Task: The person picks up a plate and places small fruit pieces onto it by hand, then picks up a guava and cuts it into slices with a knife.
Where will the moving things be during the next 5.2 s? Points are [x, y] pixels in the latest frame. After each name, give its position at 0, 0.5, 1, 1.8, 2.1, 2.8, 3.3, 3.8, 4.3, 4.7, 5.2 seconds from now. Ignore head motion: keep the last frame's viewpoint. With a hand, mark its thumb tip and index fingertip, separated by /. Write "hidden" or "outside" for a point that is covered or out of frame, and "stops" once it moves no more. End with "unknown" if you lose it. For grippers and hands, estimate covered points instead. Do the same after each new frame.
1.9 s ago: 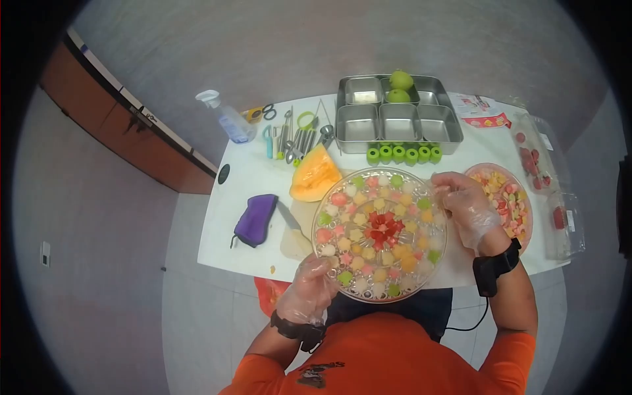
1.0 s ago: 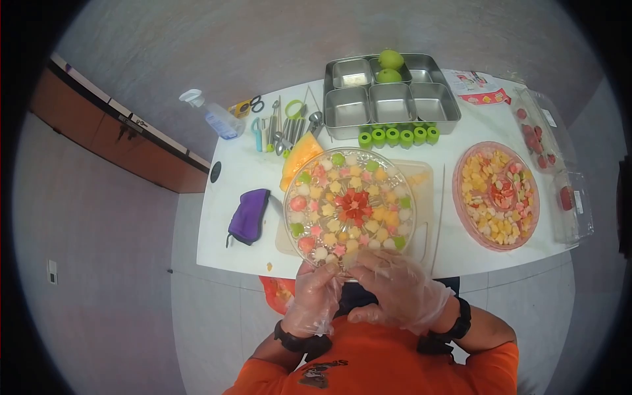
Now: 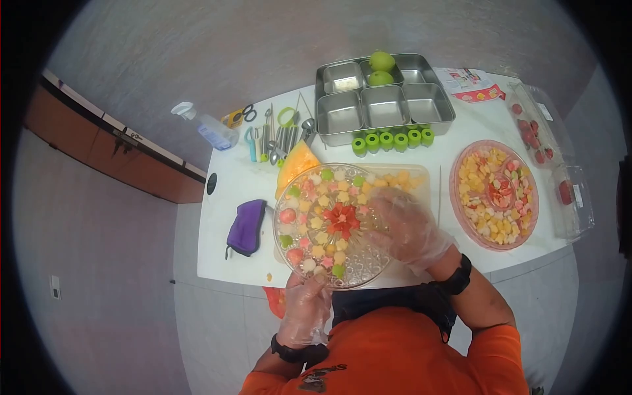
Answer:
clear glass plate: [337, 225] [337, 241] [342, 246] [350, 253] [352, 254] [356, 260] [337, 241] [336, 248] [338, 251] [356, 260] [365, 265]
red fruit slices: [341, 219] [343, 235] [335, 246] [344, 259] [349, 257] [351, 262] [334, 243] [333, 249] [334, 252] [356, 261] [364, 268]
left hand: [322, 273]/[319, 245] [318, 289]/[318, 258] [317, 294]/[317, 262] [321, 297]/[327, 265] [321, 293]/[326, 266] [316, 288]/[327, 264] [306, 276]/[313, 248] [302, 280]/[310, 253] [301, 282]/[312, 256] [317, 284]/[329, 260] [332, 281]/[340, 263]
right hand: [368, 241]/[372, 204] [383, 237]/[363, 220] [363, 256]/[346, 237] [351, 254]/[357, 213] [367, 235]/[368, 205] [373, 221]/[365, 215] [384, 215]/[376, 203] [386, 206]/[379, 196] [380, 194]/[375, 187] [324, 234]/[326, 219] [325, 237]/[332, 227]

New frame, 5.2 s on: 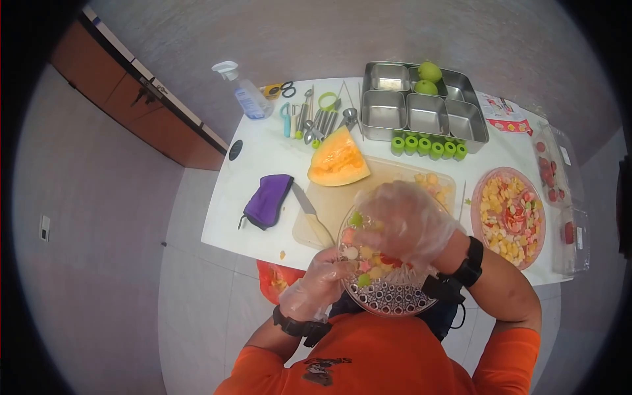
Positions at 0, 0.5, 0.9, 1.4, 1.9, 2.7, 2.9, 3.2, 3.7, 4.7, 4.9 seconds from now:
clear glass plate: [393, 257] [389, 250] [365, 238] [360, 237] [358, 234] [401, 236] [397, 232] [390, 219] [373, 213] stops
red fruit slices: [391, 260] [390, 252] [362, 240] [358, 239] [354, 235] hidden hidden hidden [375, 211] stops
left hand: [358, 267]/[368, 251] [355, 266]/[365, 247] [326, 260]/[337, 238] [321, 259]/[330, 238] [314, 251]/[326, 227] [358, 244]/[372, 233] [353, 242]/[368, 227] [347, 238]/[361, 220] [331, 237]/[345, 216] [335, 240]/[344, 215] [337, 242]/[345, 218]
right hand: [366, 221]/[374, 212] [394, 202]/[396, 201] [416, 196]/[418, 194] [414, 198]/[414, 199] [422, 195]/[414, 182] [379, 245]/[374, 235] [384, 262]/[368, 241] [367, 281]/[361, 253] [384, 280]/[386, 264] [416, 237]/[427, 185] [420, 227]/[430, 178]

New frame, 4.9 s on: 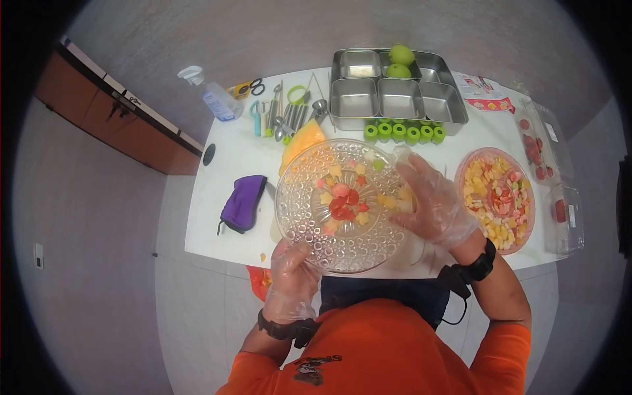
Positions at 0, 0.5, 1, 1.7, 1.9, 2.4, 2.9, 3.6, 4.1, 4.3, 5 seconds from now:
clear glass plate: [344, 205] [347, 221] [345, 228] [346, 236] [350, 234] [340, 235] [329, 228] [337, 227] [342, 226] [349, 226] [334, 229]
pink plate of fruit scraps: [496, 199] [496, 199] [496, 199] [496, 199] [496, 199] [496, 199] [496, 199] [496, 199] [509, 177] [507, 171] [494, 131]
red fruit slices: [344, 205] [346, 222] [345, 228] [347, 236] [354, 236] [341, 235] [322, 231] [324, 231] [328, 231] [335, 231] [321, 233]
left hand: [308, 243]/[317, 216] [304, 253]/[314, 230] [301, 256]/[313, 235] [301, 265]/[313, 240] [306, 264]/[318, 240] [296, 263]/[309, 239] [277, 262]/[288, 227] [277, 261]/[293, 227] [282, 259]/[299, 223] [286, 258]/[303, 222] [274, 263]/[288, 229]
right hand: [398, 219]/[404, 167] [385, 191]/[388, 166] [385, 208]/[381, 180] [389, 184]/[388, 170] [346, 200]/[353, 160] [386, 179]/[383, 161] [452, 182]/[455, 177] [472, 197]/[475, 203] [502, 217]/[505, 210] [498, 210]/[498, 205] [457, 188]/[455, 173]

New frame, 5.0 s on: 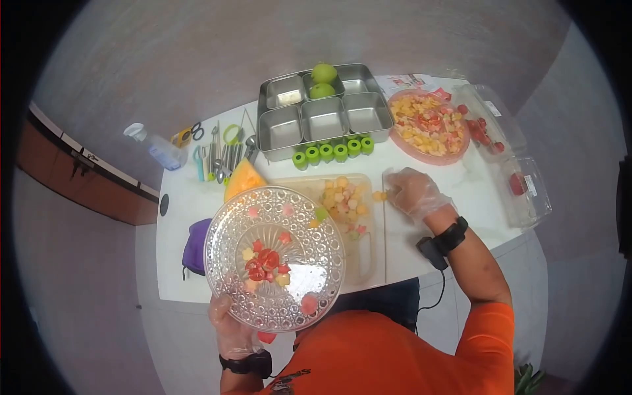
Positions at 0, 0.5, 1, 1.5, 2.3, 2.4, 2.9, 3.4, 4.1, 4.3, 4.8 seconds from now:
clear glass plate: [275, 259] [272, 260] [272, 263] [266, 265] [241, 263] [239, 265] [235, 264] [292, 234] [411, 224] [452, 221] [468, 217]
wooden skewer: [384, 227] [376, 200] [401, 227] [387, 192] stops
red fruit slices: [264, 265] [261, 266] [260, 268] [254, 270] [230, 269] [227, 271] [224, 272] [289, 236] [411, 223] [454, 217] [471, 213]
left hand: [226, 298]/[236, 265] [222, 299]/[232, 267] [224, 303]/[233, 270] [220, 304]/[231, 271] [203, 307]/[212, 276] [202, 308]/[209, 278] [200, 306]/[207, 276] [234, 259]/[253, 233] [328, 264]/[334, 251] [353, 280]/[351, 263] [354, 279]/[353, 263]
right hand: [393, 192]/[389, 178] [384, 200]/[378, 194] [389, 199]/[391, 197] [388, 187]/[387, 186] [389, 197]/[391, 193] [378, 193]/[377, 187] [286, 173]/[283, 163] [350, 200]/[340, 210] [470, 232]/[450, 230] [494, 237]/[480, 233] [499, 239]/[490, 235]

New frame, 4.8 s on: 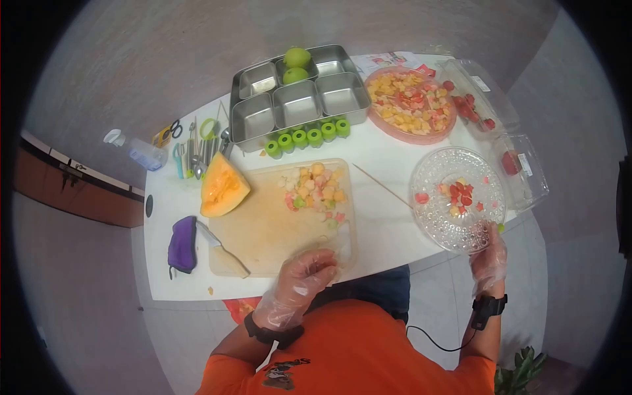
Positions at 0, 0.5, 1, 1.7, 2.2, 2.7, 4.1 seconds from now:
clear glass plate: [457, 199] [439, 206] [451, 204] [426, 201] [414, 204] stops
wooden skewer: [395, 195] [395, 195] [395, 195] [356, 208] [354, 223] stops
red fruit slices: [460, 195] [441, 202] [458, 198] [429, 196] [416, 199] stops
left hand: [332, 271]/[332, 254] [330, 273]/[331, 255] [384, 277]/[390, 249] [367, 274]/[367, 245] [366, 231]/[360, 218] [383, 179]/[383, 179] [303, 272]/[302, 272]
right hand: [493, 223]/[483, 218] [465, 236]/[458, 247] [478, 237]/[470, 243] [453, 234]/[444, 253] [432, 252]/[428, 274] [444, 281]/[439, 285] [347, 205]/[339, 183]

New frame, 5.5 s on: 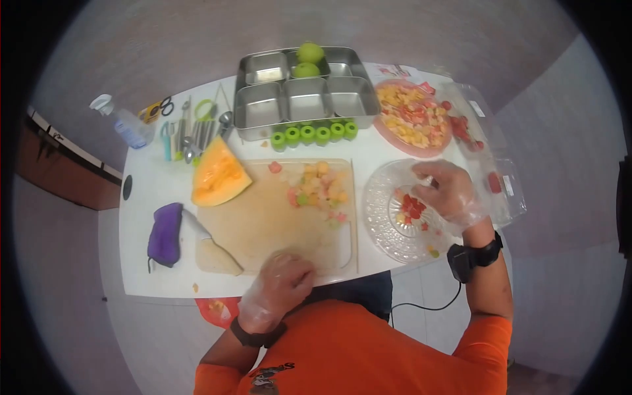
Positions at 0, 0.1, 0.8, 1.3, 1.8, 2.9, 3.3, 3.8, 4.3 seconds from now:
red fruit slices: [412, 206] [412, 206] [409, 208] [410, 207] [409, 209] [435, 203] [436, 202] [433, 201] [438, 189]
left hand: [309, 271]/[310, 272] [309, 270]/[311, 271] [311, 267]/[314, 268] [312, 268]/[313, 271] [388, 198]/[396, 180] [427, 239]/[426, 221] [443, 253]/[442, 233] [406, 242]/[408, 237] [391, 236]/[398, 216]
right hand: [416, 192]/[416, 171] [423, 212]/[427, 190] [410, 222]/[408, 195] [423, 221]/[418, 196] [412, 219]/[407, 196] [442, 186]/[439, 178] [441, 186]/[438, 180] [439, 183]/[436, 178] [434, 193]/[439, 176]

